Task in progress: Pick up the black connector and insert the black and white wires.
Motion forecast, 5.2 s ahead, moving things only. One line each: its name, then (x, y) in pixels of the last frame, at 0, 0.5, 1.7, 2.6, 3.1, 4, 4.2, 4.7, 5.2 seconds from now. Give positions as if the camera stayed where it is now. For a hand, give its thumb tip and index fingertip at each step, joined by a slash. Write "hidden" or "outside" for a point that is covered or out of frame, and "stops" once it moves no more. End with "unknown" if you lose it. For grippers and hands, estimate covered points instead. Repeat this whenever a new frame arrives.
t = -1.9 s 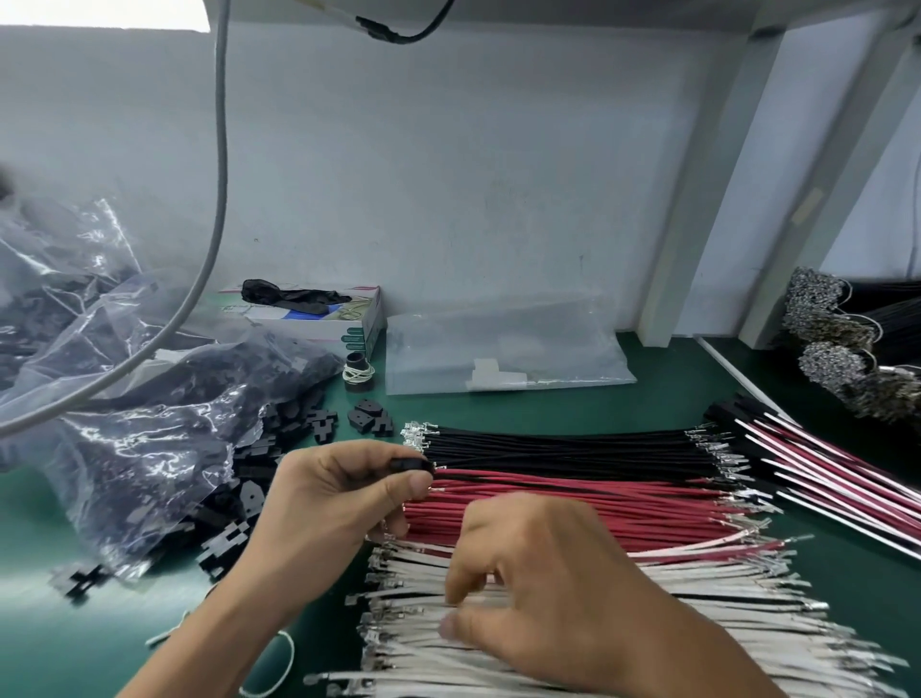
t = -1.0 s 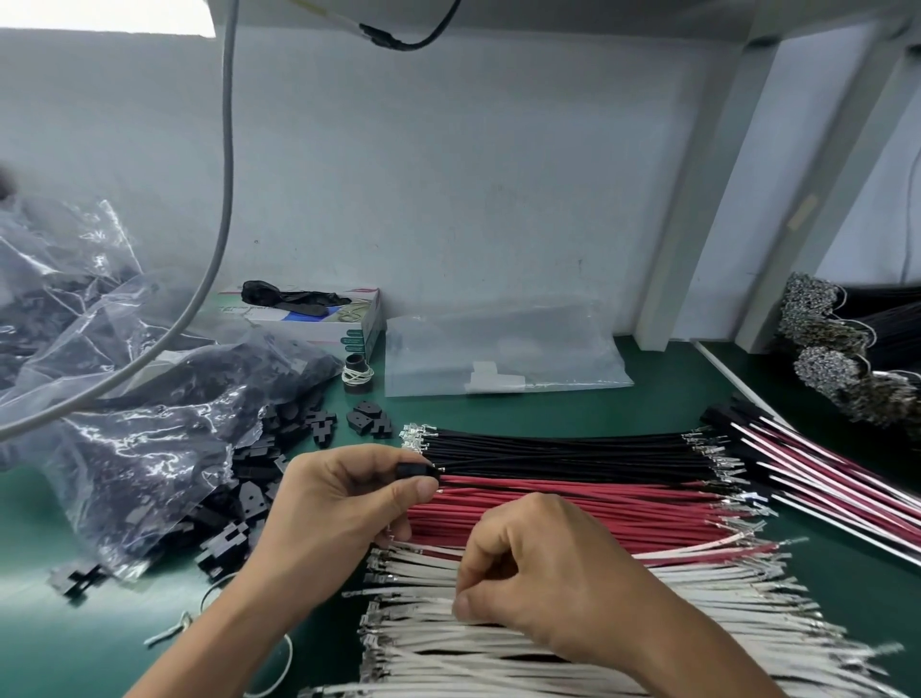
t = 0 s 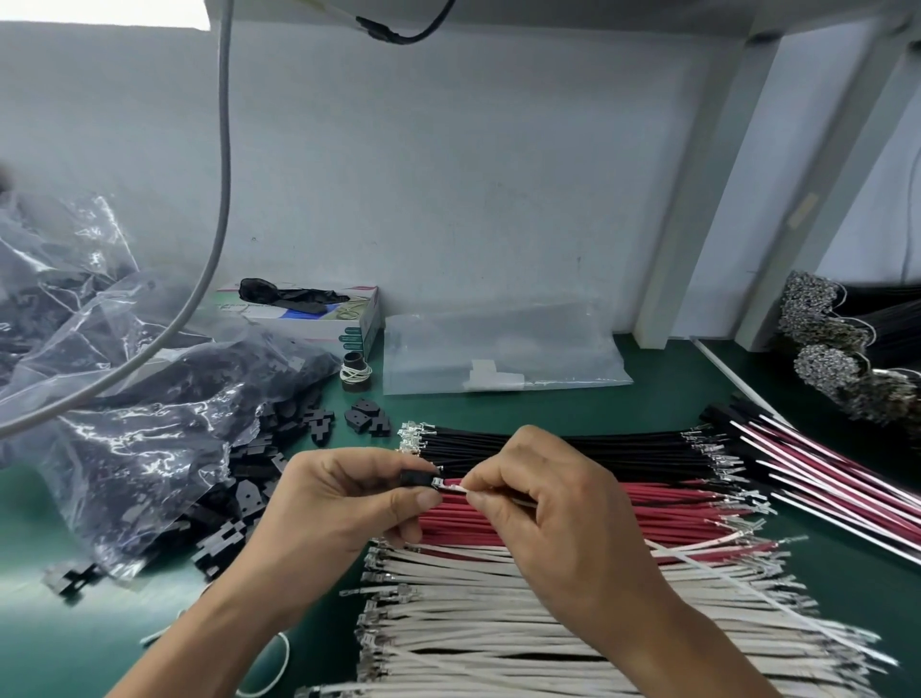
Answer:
black connector with black and red wires: (416, 478) (422, 487) outside hidden hidden hidden hidden hidden hidden
white wire: (679, 557) (683, 556) outside hidden hidden hidden hidden hidden hidden
black connector: hidden hidden hidden (339, 459) (351, 456) (390, 459) (404, 466) (415, 483) (425, 483)
black wire: hidden hidden hidden hidden hidden (476, 456) (475, 467) (474, 474) (467, 481)
left hand: (428, 505)/(431, 474) (439, 512)/(441, 485) (245, 481)/(294, 466) (349, 480)/(363, 462) (361, 475)/(369, 445) (412, 476)/(420, 447) (428, 483)/(427, 453) (436, 502)/(440, 474) (441, 502)/(441, 472)
right hand: (466, 489)/(464, 493) (467, 491)/(472, 499) outside/(847, 207) (511, 423)/(500, 418) (464, 430)/(460, 421) (503, 456)/(491, 458) (494, 457)/(487, 461) (491, 462)/(485, 467) (480, 470)/(473, 475)

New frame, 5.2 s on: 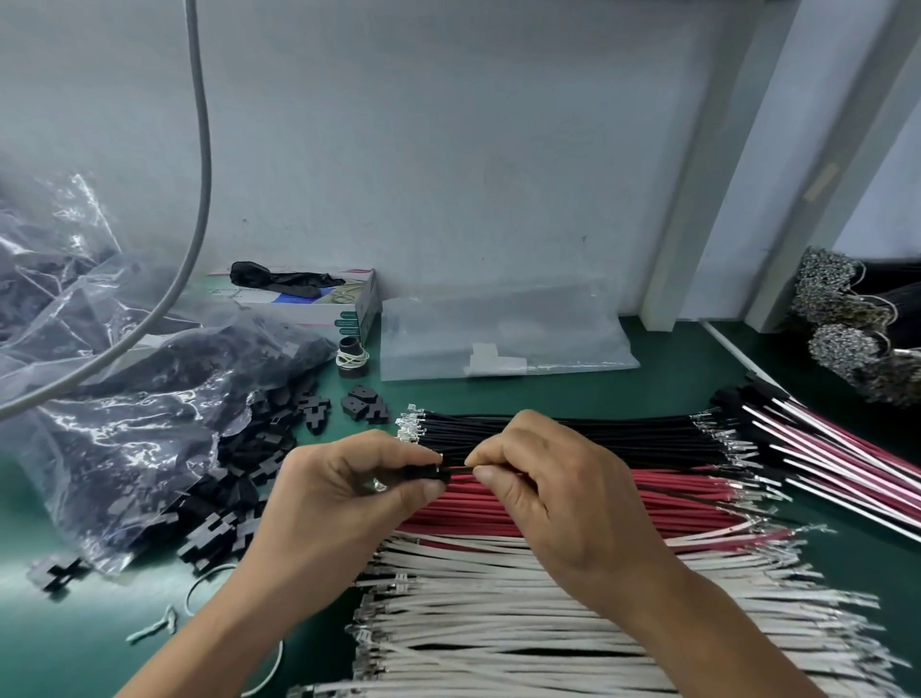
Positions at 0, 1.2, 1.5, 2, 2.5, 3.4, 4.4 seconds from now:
black connector: (422, 472) (374, 440) (380, 443) (389, 443) (409, 447) (416, 465) (400, 452)
black wire: (466, 469) (610, 465) (625, 467) hidden hidden hidden (564, 475)
red wire: hidden hidden (457, 479) (462, 451) (457, 444) (457, 470) (557, 471)
left hand: (439, 492)/(439, 461) (398, 451)/(395, 426) (400, 453)/(398, 429) (391, 449)/(394, 427) (395, 448)/(413, 444) (427, 482)/(432, 453) (415, 467)/(417, 446)
right hand: (480, 458)/(473, 463) (434, 518)/(444, 508) (464, 477)/(468, 480) (488, 451)/(468, 442) (485, 442)/(461, 431) (470, 459)/(477, 468) (459, 562)/(455, 547)

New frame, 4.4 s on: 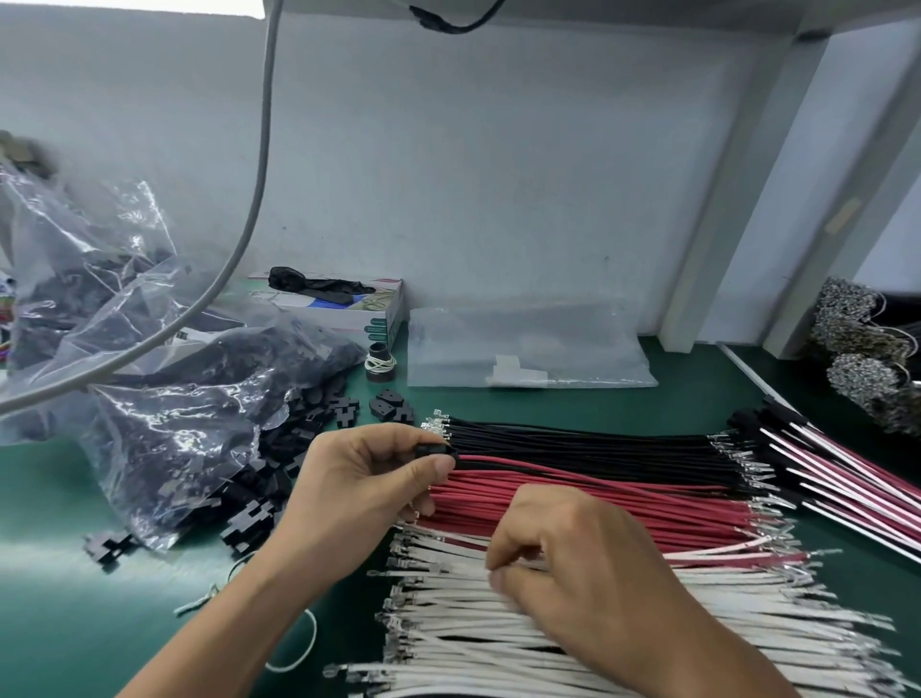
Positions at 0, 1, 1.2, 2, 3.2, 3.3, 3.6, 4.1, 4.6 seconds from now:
black connector: (435, 452) (439, 458) (440, 459) (442, 459) (446, 456) (447, 456) (445, 454) (449, 461) (450, 472)
red wire: (583, 478) (591, 481) (593, 482) (594, 482) (515, 470) (513, 473) (513, 466) (514, 474) (506, 476)
white wire: hidden hidden hidden hidden (522, 466) (514, 469) (516, 472) (515, 475) (509, 485)
left hand: (449, 467)/(450, 448) (449, 471)/(449, 449) (450, 474)/(450, 452) (451, 474)/(453, 452) (452, 475)/(453, 448) (454, 476)/(454, 451) (451, 471)/(454, 449) (456, 480)/(457, 455) (471, 489)/(466, 468)
right hand: (486, 560)/(483, 545) (514, 559)/(486, 555) (530, 566)/(490, 551) (461, 663)/(465, 625) (539, 472)/(537, 489) (535, 480)/(530, 491) (536, 478)/(535, 490) (541, 482)/(544, 487) (528, 486)/(531, 497)

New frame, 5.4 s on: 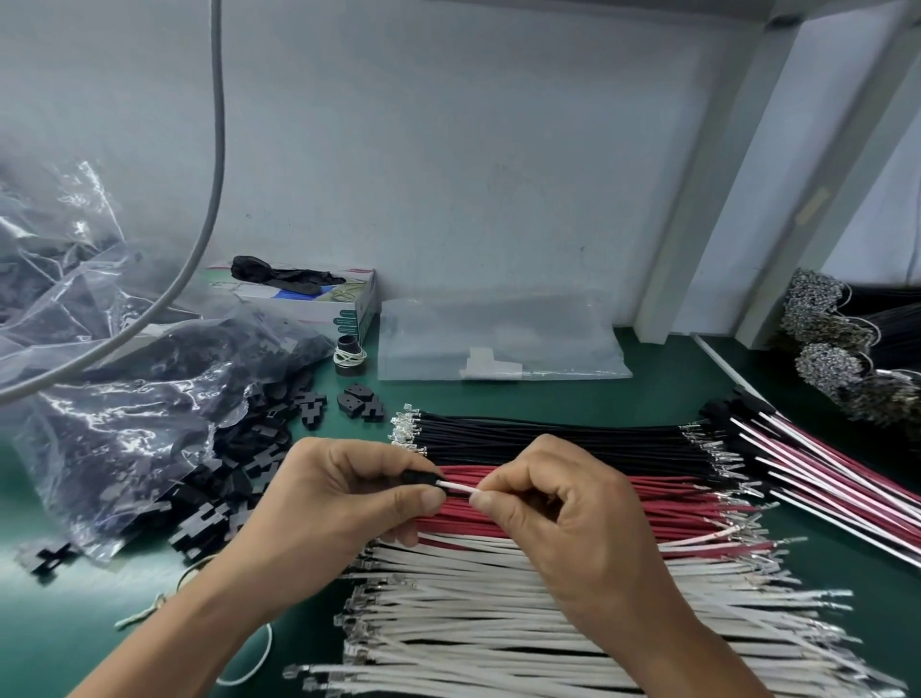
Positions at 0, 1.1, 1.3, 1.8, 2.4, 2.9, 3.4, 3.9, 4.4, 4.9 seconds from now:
black connector: (420, 479) (758, 296) (751, 402) hidden hidden hidden hidden hidden hidden hidden
red wire: (463, 482) (879, 355) (850, 464) hidden hidden hidden hidden hidden hidden hidden
white wire: (460, 488) (879, 348) (850, 454) hidden hidden hidden hidden hidden hidden hidden
black connector: hidden hidden hidden hidden hidden hidden (332, 425) (327, 421) (404, 446) (410, 459)
black wire: hidden hidden hidden hidden hidden hidden (457, 420) (669, 382) (480, 444) (465, 467)
flat clear plastic bag: (501, 338) (501, 338) (501, 338) (501, 338) (489, 336) (477, 360) (497, 336) stops
left hand: (434, 499)/(438, 479) (317, 419)/(322, 390) (306, 451)/(329, 423) (336, 444)/(372, 381) (317, 478)/(340, 456) (328, 441)/(350, 435) (344, 463)/(349, 435) (347, 438)/(350, 396) (410, 468)/(408, 436) (416, 483)/(419, 449)
right hand: (473, 496)/(482, 503) outside/(902, 350) outside/(905, 482) (689, 408)/(662, 383) (298, 372)/(336, 398) (509, 403)/(479, 405) (459, 423)/(461, 419) (523, 376)/(501, 366) (493, 446)/(493, 451) (482, 469)/(470, 462)

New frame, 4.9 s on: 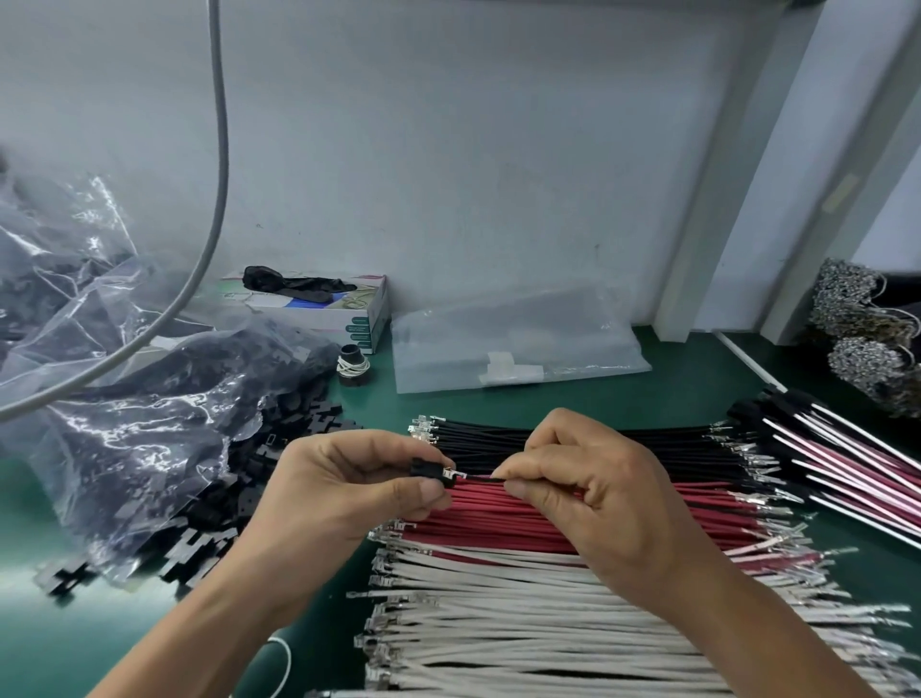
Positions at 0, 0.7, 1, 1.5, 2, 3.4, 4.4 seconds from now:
black connector: (429, 471) (439, 476) (437, 482) (406, 443) (397, 438) (422, 453) (438, 472)
left hand: (436, 497)/(437, 459) (448, 501)/(445, 462) (442, 506)/(444, 466) (421, 463)/(416, 419) (412, 455)/(408, 426) (408, 446)/(434, 445) (445, 458)/(447, 452)
right hand: (504, 480)/(491, 472) (494, 474)/(486, 479) (488, 468)/(486, 478) (476, 463)/(483, 473) (488, 475)/(476, 470) (502, 457)/(484, 457) (486, 467)/(468, 470)

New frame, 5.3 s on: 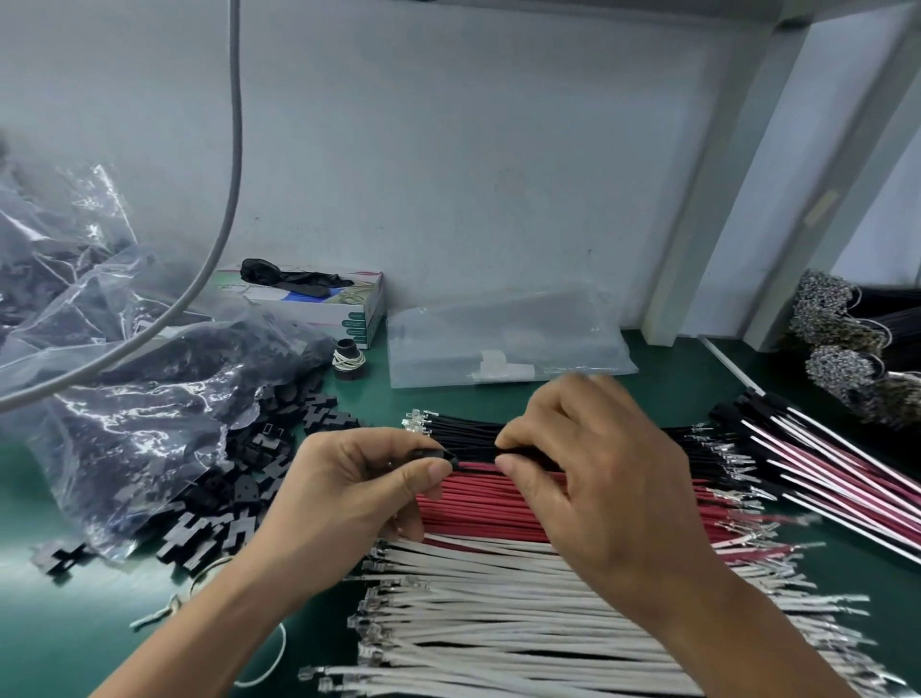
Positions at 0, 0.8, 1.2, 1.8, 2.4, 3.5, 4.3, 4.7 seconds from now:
black connector: (435, 459) (424, 453) (431, 456) (432, 460) (437, 465) (441, 462) (823, 207) (787, 400)
red wire: (482, 466) (567, 475) (487, 466) (490, 471) (485, 470) (480, 476) outside (892, 439)
white wire: hidden (457, 544) (491, 489) (479, 517) (486, 476) (478, 470) outside (892, 434)
left hand: (441, 463)/(446, 453) (439, 462)/(443, 448) (439, 470)/(442, 447) (439, 470)/(445, 450) (445, 482)/(451, 463) (442, 480)/(450, 462) (346, 489)/(361, 458) (342, 465)/(346, 451)
right hand: (494, 454)/(505, 456) (464, 554)/(474, 545) (516, 489)/(499, 494) (504, 512)/(487, 516) (517, 471)/(503, 468) (505, 463)/(508, 468) outside outside/(901, 435)

